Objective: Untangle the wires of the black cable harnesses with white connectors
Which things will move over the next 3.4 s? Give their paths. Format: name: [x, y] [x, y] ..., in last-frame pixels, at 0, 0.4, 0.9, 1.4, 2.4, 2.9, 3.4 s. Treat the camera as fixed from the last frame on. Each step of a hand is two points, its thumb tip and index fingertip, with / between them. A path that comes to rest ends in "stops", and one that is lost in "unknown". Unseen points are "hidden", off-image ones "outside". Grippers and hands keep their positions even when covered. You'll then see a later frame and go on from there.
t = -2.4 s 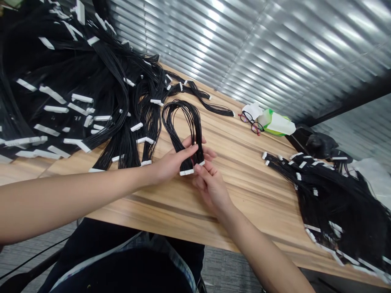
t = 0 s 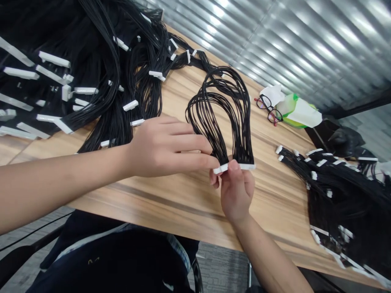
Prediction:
black cable harness with white connectors: [224, 120] [219, 122] [246, 113] [234, 115] [186, 143] [178, 142] [219, 117]
left hand: [213, 157]/[212, 165] [219, 160]/[203, 161] [209, 149]/[184, 161] [200, 127]/[203, 133] [201, 154]/[204, 163] [216, 162]/[207, 161] unknown
right hand: [231, 157]/[215, 177] [226, 161]/[211, 179] [250, 144]/[235, 161] [241, 152]/[224, 170] [219, 174]/[212, 198] [208, 180]/[199, 203] [234, 154]/[219, 176]

